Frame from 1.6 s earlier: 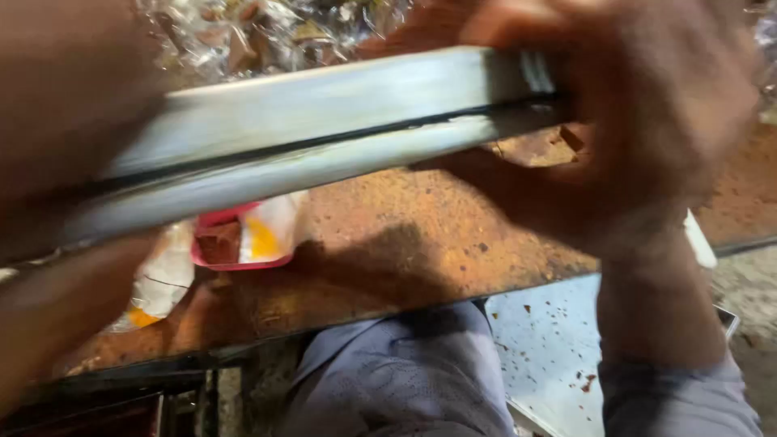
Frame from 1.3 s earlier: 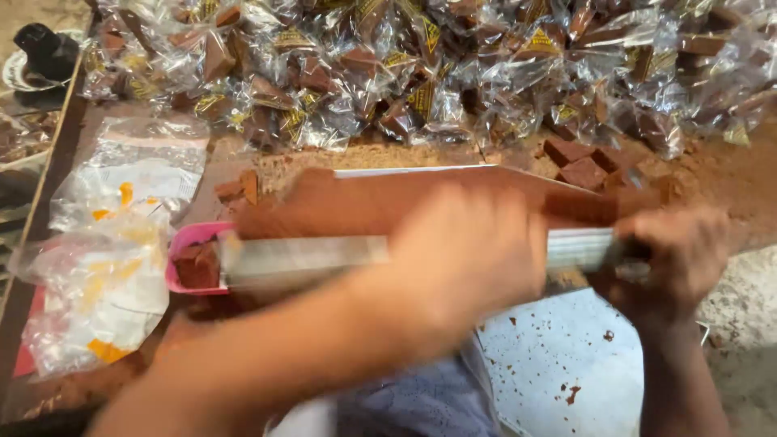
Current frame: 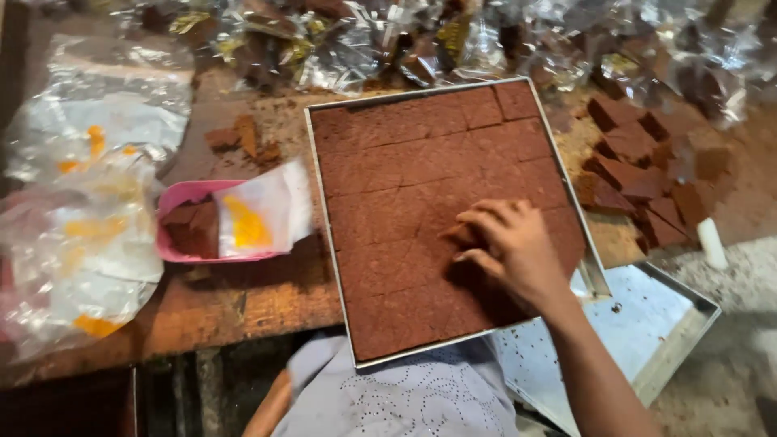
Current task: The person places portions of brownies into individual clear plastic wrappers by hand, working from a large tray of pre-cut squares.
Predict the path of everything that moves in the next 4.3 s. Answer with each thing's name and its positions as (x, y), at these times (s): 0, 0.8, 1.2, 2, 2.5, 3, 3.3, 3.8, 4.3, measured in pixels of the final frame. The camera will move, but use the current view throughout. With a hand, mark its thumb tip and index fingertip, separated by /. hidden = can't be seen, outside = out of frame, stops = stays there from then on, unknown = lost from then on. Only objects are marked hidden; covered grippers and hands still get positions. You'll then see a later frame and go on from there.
brownie wedge: (461, 235) (431, 252) (432, 231) (381, 234) (345, 206) outside hidden hidden hidden
clear printed wrapper: hidden hidden hidden (321, 205) (337, 199) outside hidden hidden hidden
right hand: (466, 255)/(463, 220) (431, 262)/(432, 237) (435, 255)/(425, 231) (398, 253)/(408, 243) (394, 267)/(380, 240) (400, 74)/(405, 34) (321, 139)/(325, 123) (332, 139)/(330, 121) (344, 134)/(334, 113)

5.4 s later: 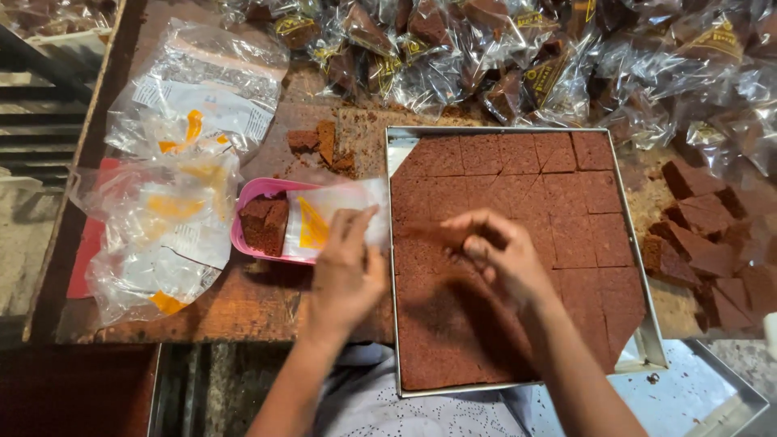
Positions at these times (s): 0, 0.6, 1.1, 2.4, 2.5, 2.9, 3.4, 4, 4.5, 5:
clear printed wrapper: (358, 206) (422, 216) hidden hidden hidden hidden hidden hidden hidden hidden
brownie wedge: (415, 163) (415, 163) (415, 163) (425, 272) (421, 264) (405, 251) hidden hidden hidden hidden
clear printed wrapper: hidden hidden hidden (364, 214) (383, 222) (399, 245) hidden hidden hidden hidden
brownie wedge: hidden hidden hidden (403, 196) (403, 196) (403, 196) (404, 189) (425, 260) hidden hidden
clear printed wrapper: hidden hidden hidden hidden hidden hidden hidden (365, 214) (461, 96) hidden
left hand: (369, 249)/(378, 210) (432, 280)/(458, 247) (350, 235)/(357, 206) (377, 264)/(395, 229) (388, 277)/(411, 232) (441, 299)/(478, 268) (353, 231)/(350, 227) (386, 259)/(398, 213) (384, 238)/(371, 192) (357, 230)/(353, 225)
right hand: (457, 243)/(455, 224) (444, 288)/(426, 267) (432, 134)/(417, 120) (437, 284)/(444, 257) (433, 277)/(442, 259) (453, 272)/(436, 248) (408, 204)/(405, 173) (452, 272)/(435, 244) (468, 158)/(484, 114) (441, 223)/(432, 200)

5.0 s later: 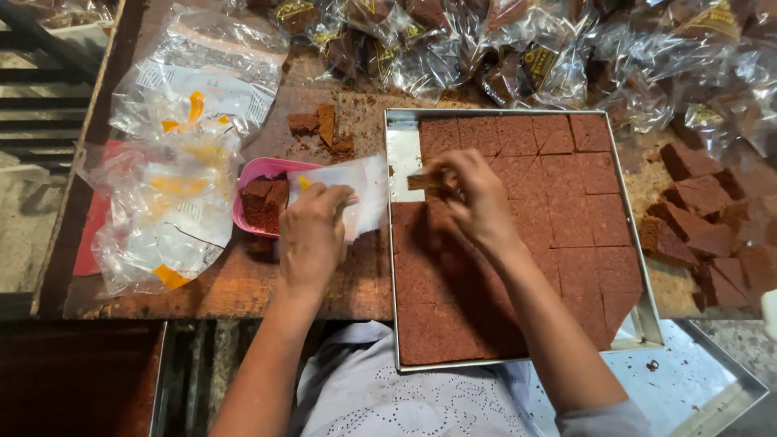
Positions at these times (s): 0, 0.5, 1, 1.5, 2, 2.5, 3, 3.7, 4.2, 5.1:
brownie wedge: (427, 181) (433, 217) (468, 155) hidden hidden hidden hidden hidden hidden hidden
clear printed wrapper: hidden (392, 193) (480, 146) hidden hidden hidden hidden hidden hidden hidden
brownie wedge: hidden hidden (405, 213) (416, 214) (428, 229) (445, 250) hidden hidden hidden hidden
clear printed wrapper: hidden hidden hidden hidden (371, 195) (446, 245) hidden hidden hidden hidden
brownie wedge: hidden hidden hidden hidden hidden hidden (412, 239) (431, 194) (482, 80) hidden
clear printed wrapper: hidden hidden hidden hidden hidden hidden hidden (414, 192) (496, 82) hidden
brownie wedge: hidden hidden hidden hidden hidden hidden hidden hidden (408, 271) (435, 256)
brownie wedge: hidden hidden hidden hidden hidden hidden hidden hidden (420, 291) (431, 275)
left hand: (356, 208)/(352, 204) (406, 245)/(427, 199) (386, 202)/(390, 173) (356, 205)/(342, 200) (391, 245)/(407, 182) (432, 251)/(452, 200) (354, 204)/(344, 198) (419, 254)/(446, 194) (367, 206)/(365, 162) (350, 208)/(352, 195)
right hand: (439, 203)/(429, 179) (429, 238)/(450, 212) (466, 189)/(466, 158) (424, 227)/(432, 201) (438, 245)/(443, 213) (453, 238)/(443, 219) (433, 265)/(408, 238) (436, 241)/(447, 223) (514, 162)/(503, 151) (448, 269)/(449, 248)

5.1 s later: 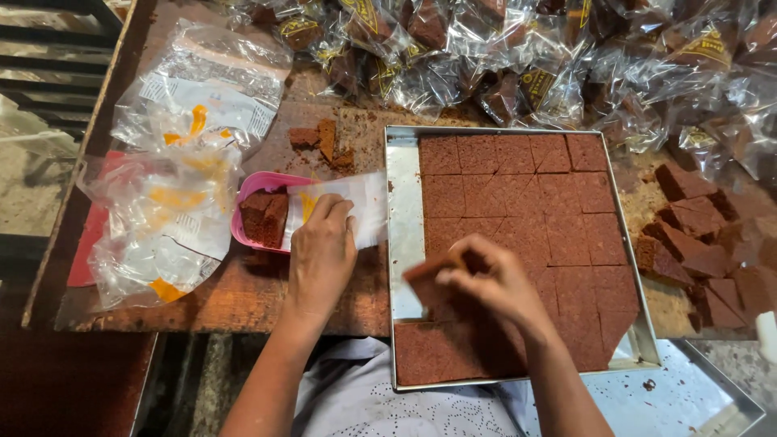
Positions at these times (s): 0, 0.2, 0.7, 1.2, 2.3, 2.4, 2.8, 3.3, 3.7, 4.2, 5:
brownie wedge: (435, 272) (462, 227) (438, 251) (471, 206) hidden hidden hidden hidden hidden hidden hidden
clear printed wrapper: hidden hidden (373, 205) (481, 197) hidden hidden hidden hidden hidden hidden hidden
brownie wedge: (431, 291) (450, 248) (450, 248) (450, 248) (409, 214) (406, 221) (468, 62) hidden hidden hidden hidden
clear printed wrapper: hidden hidden hidden hidden (401, 215) (408, 221) (482, 71) hidden hidden hidden hidden
brownie wedge: (407, 337) (407, 337) (407, 337) (407, 337) (407, 337) (407, 337) (407, 337) (410, 336) (435, 286) (425, 263) (435, 301)
clear printed wrapper: hidden hidden hidden hidden hidden hidden hidden hidden hidden (356, 213) (439, 289)
left hand: (350, 223)/(353, 210) (358, 225)/(361, 211) (395, 259)/(413, 201) (395, 233)/(399, 201) (414, 275)/(443, 215) (433, 279)/(461, 225) (357, 221)/(356, 185) (350, 220)/(350, 214) (340, 236)/(346, 222) (386, 261)/(398, 205) (422, 260)/(445, 229)
right hand: (447, 285)/(448, 264) (477, 239)/(479, 239) (472, 261)/(457, 237) (496, 216)/(498, 186) (431, 256)/(432, 250) (428, 264)/(430, 257) (521, 196)/(504, 178) (418, 343)/(409, 307) (423, 301)/(426, 274) (468, 260)/(454, 246) (459, 303)/(455, 295)

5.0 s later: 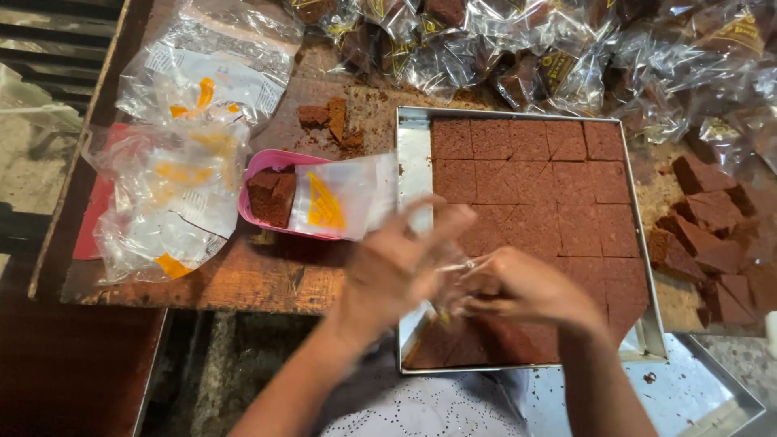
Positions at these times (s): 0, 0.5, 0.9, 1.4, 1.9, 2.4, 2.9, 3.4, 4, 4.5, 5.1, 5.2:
brownie wedge: (427, 352) (423, 356) (424, 351) (484, 283) (451, 215) hidden hidden hidden hidden hidden hidden hidden
clear printed wrapper: hidden hidden hidden (363, 194) (442, 212) hidden hidden hidden hidden hidden hidden hidden
brownie wedge: hidden (445, 132) (445, 132) (445, 132) (445, 132) (445, 132) (460, 125) (468, 223) (459, 219) hidden hidden hidden
clear printed wrapper: hidden hidden hidden hidden hidden hidden hidden (354, 190) (455, 213) hidden hidden hidden
brownie wedge: hidden hidden hidden hidden hidden hidden hidden (458, 144) (458, 144) (453, 146) (497, 206) (482, 224)
left hand: (436, 249)/(461, 218) (366, 204)/(351, 198) (343, 224)/(365, 202) (368, 247)/(396, 205) (470, 284)/(509, 238) (372, 214)/(368, 167) (365, 212)/(368, 199) (361, 219)/(374, 198) (468, 276)/(484, 246) (359, 214)/(367, 195) (357, 215)/(356, 210) (360, 217)/(358, 207)
right hand: (470, 294)/(467, 286) (430, 383)/(424, 339) (428, 373)/(417, 327) (507, 297)/(497, 276) (454, 272)/(452, 242) (495, 120)/(465, 102) (466, 150)/(472, 119) (498, 232)/(488, 216) (454, 239)/(461, 203) (476, 152)/(448, 140) (501, 230)/(499, 192) (501, 243)/(494, 206)

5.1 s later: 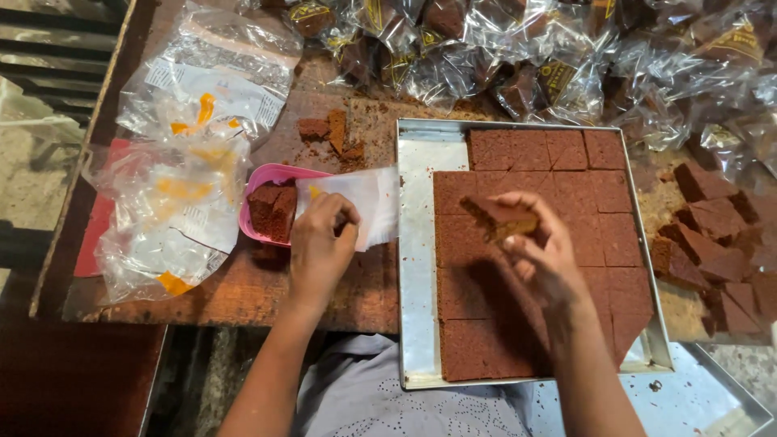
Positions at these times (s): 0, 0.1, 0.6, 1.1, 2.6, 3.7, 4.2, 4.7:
brownie wedge: (500, 217) (485, 235) (456, 240) (414, 233) (393, 119) (561, 255) stops
clear printed wrapper: hidden hidden (420, 224) (410, 229) (366, 134) (475, 236) (473, 232) (488, 274)
left hand: (359, 226)/(358, 221) (362, 227)/(360, 218) (410, 265)/(429, 232) (455, 278)/(485, 240) (363, 208)/(352, 171) (476, 254)/(460, 246) (492, 259)/(484, 256) (483, 280)/(477, 274)
right hand: (504, 240)/(502, 202) (505, 255)/(497, 215) (448, 254)/(476, 253) (449, 277)/(451, 253) (416, 127)/(405, 100) (539, 267)/(560, 247) (519, 259)/(513, 250) (490, 281)/(497, 237)

